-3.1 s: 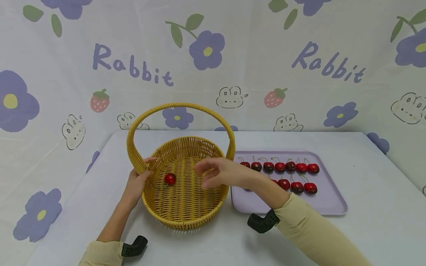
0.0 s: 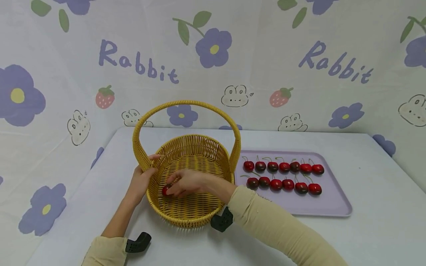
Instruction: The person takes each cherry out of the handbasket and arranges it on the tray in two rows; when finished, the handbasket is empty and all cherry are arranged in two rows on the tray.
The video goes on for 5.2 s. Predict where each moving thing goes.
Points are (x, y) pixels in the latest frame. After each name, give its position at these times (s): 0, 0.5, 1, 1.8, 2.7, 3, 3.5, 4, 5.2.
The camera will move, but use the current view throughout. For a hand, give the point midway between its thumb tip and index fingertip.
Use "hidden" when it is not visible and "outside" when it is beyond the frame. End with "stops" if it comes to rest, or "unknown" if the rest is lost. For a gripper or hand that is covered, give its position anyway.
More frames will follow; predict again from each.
red cherry: (166, 191) (170, 193) (179, 187) (199, 178) (254, 182) (277, 181) (309, 180) (329, 184) (326, 189)
right hand: (175, 184) (177, 189) (184, 182) (202, 171) (255, 175) (275, 175) (305, 174) (325, 177) (319, 181)

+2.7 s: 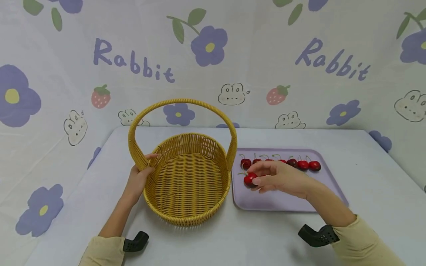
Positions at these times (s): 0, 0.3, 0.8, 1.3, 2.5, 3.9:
red cherry: (251, 180) (274, 179) (305, 178) (325, 181) (322, 186) (322, 186)
right hand: (251, 174) (272, 173) (302, 172) (321, 174) (316, 178) (341, 157)

